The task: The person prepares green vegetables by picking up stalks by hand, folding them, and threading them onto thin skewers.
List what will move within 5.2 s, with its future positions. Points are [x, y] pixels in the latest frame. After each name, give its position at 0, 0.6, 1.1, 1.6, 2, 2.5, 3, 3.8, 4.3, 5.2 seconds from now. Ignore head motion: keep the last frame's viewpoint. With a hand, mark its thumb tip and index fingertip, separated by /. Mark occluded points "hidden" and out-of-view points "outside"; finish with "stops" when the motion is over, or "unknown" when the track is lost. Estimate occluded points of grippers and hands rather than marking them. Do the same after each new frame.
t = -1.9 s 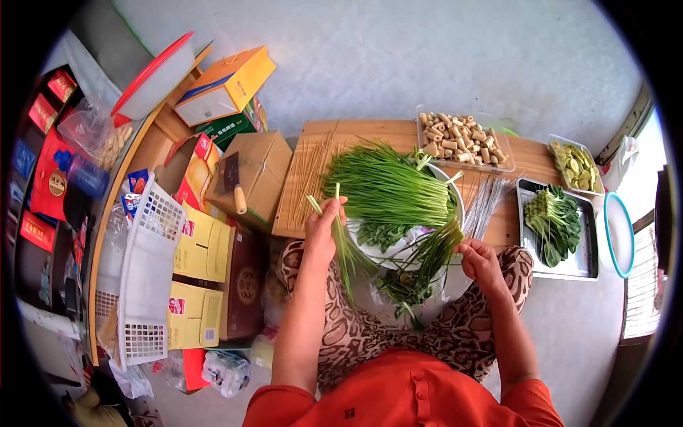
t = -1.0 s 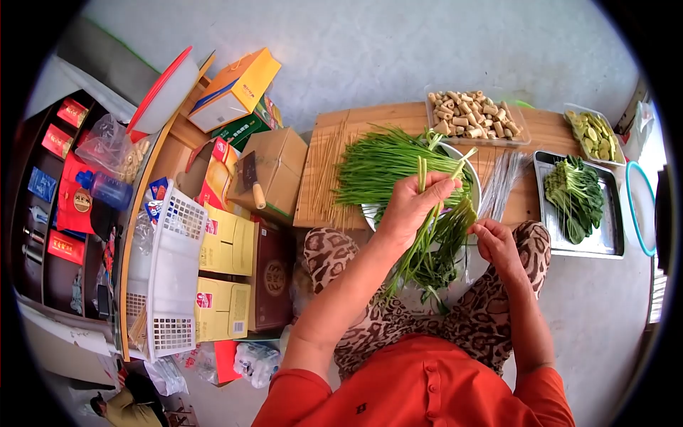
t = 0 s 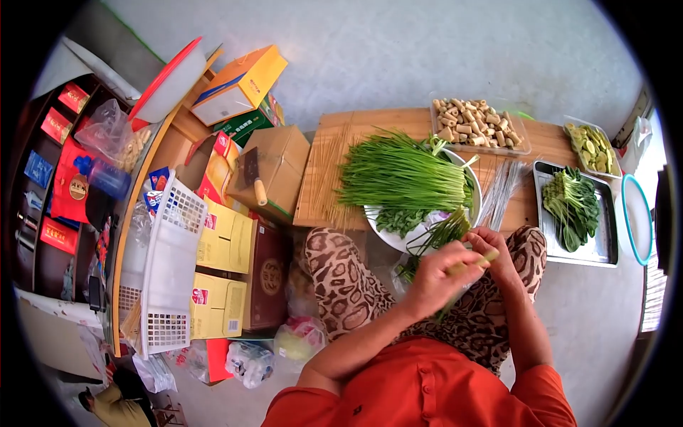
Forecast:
skewer of threaded green chives: [451, 227] [459, 242] [430, 253] [428, 252] [430, 254] [433, 256] [431, 257] [431, 254] [436, 253] [466, 241]
small bunch of chive stalks: [457, 270] [386, 237] [387, 241] [389, 241] [390, 241] [386, 246] [386, 246] [387, 242] [393, 245] [321, 233]
left hand: [479, 270]/[483, 263] [389, 205]/[395, 192] [386, 209]/[396, 203] [388, 210]/[399, 205] [390, 211]/[400, 206] [398, 218]/[406, 213] [396, 218]/[403, 212] [399, 216]/[402, 206] [410, 222]/[415, 217] [276, 206]/[287, 191]
right hand: [472, 233]/[466, 240] [479, 254]/[469, 260] [453, 266]/[448, 272] [451, 266]/[446, 272] unknown

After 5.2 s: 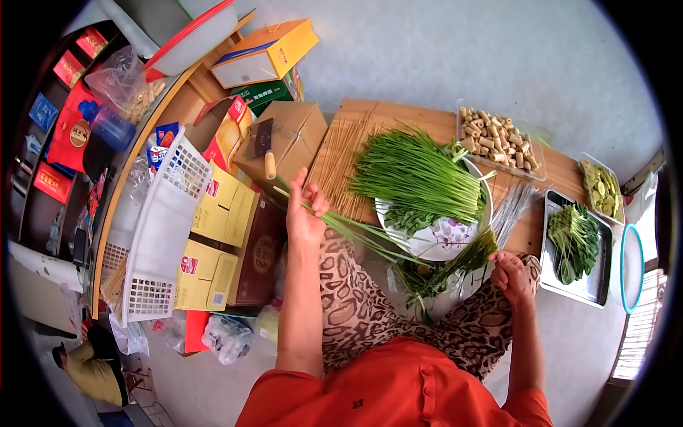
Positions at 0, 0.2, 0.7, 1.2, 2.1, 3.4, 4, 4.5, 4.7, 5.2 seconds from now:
skewer of threaded green chives: [475, 254] [474, 252] [472, 252] [474, 257] [476, 261] [492, 201] [462, 247] [445, 247] [448, 238] [432, 225]
small bunch of chive stalks: [333, 220] [336, 221] [342, 225] [315, 192] [300, 185] hidden hidden [323, 193] [308, 192] [321, 98]
left hand: [291, 183]/[304, 169] [297, 182]/[312, 173] [304, 182]/[322, 175] [272, 164]/[280, 163] [249, 161]/[258, 160] [466, 229]/[468, 229] [420, 204]/[421, 203] [322, 170]/[327, 170] [304, 165]/[310, 164] [371, 95]/[368, 99]
right hand: [501, 254]/[493, 260] [500, 252]/[491, 257] [498, 253]/[489, 259] [500, 256]/[490, 263] [504, 260]/[495, 263] [488, 227]/[486, 222] [478, 269]/[466, 269] [471, 266]/[459, 268] [472, 260]/[462, 261] [466, 239]/[457, 242]

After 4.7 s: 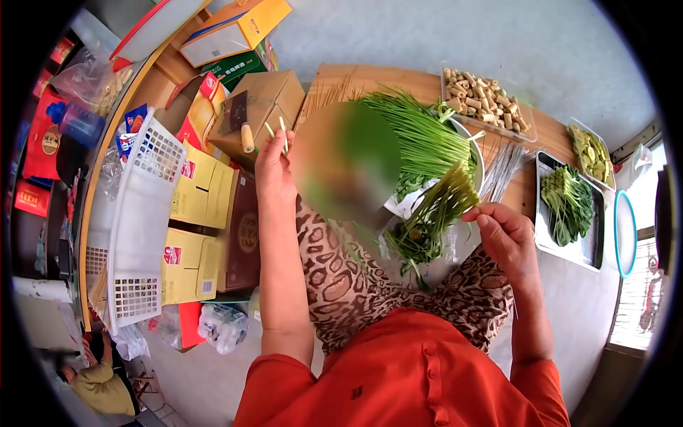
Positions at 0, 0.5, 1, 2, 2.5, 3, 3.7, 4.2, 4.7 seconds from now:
skewer of threaded green chives: [450, 196] [432, 183] [452, 193] [453, 224] [453, 222] [483, 221] [460, 226] stops
small bunch of chive stalks: [290, 158] [298, 58] [220, 147] [408, 207] [410, 207] [336, 184] [416, 216] stops
left hand: [284, 128]/[290, 127] [353, 52]/[350, 56] [266, 110]/[264, 110] [418, 160]/[424, 165] [419, 162]/[425, 164] [359, 138]/[355, 123] [422, 162]/[432, 163] [426, 167]/[434, 163] [424, 171]/[433, 168]
right hand: [479, 219]/[467, 221] [471, 196]/[461, 200] [489, 206]/[478, 212] [481, 247]/[469, 248] [480, 244]/[468, 246] [510, 250]/[499, 252] [489, 250]/[477, 251] stops

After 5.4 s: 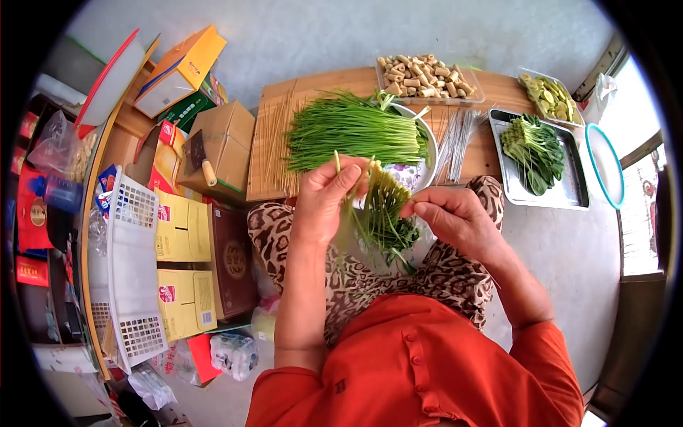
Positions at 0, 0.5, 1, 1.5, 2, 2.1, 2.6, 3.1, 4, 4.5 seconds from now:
skewer of threaded green chives: [385, 195] [389, 195] [379, 194] [378, 196] [377, 198] [376, 200] [374, 202] [391, 193] [403, 215] [419, 228]
small bunch of chive stalks: [350, 205] [328, 184] [336, 188] [335, 189] [327, 193] [326, 194] [336, 194] hidden hidden hidden
left hand: [354, 164]/[361, 159] [321, 149]/[332, 142] [331, 154]/[341, 150] [332, 156]/[339, 152] [331, 161]/[337, 156] [332, 163]/[337, 158] [346, 171]/[350, 166] [388, 178]/[392, 163] [405, 192]/[404, 178] [410, 192]/[415, 181]

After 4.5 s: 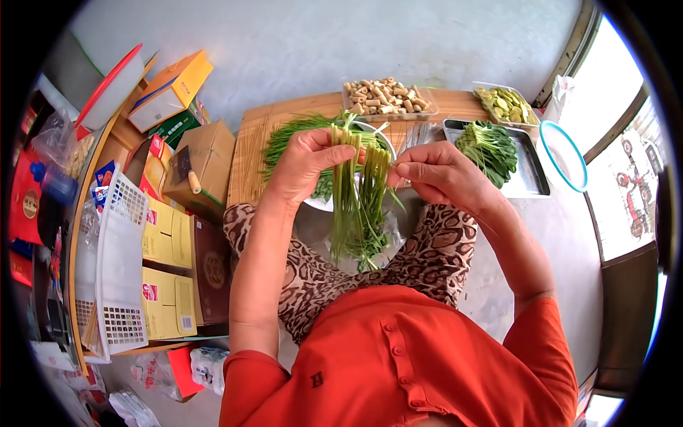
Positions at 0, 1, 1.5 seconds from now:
skewer of threaded green chives: [361, 176] [353, 164] [367, 170]
left hand: [352, 152]/[356, 146] [339, 141]/[353, 138] [357, 155]/[372, 156]
right hand: [402, 167]/[395, 186] [389, 153]/[384, 170] [397, 160]/[393, 178]

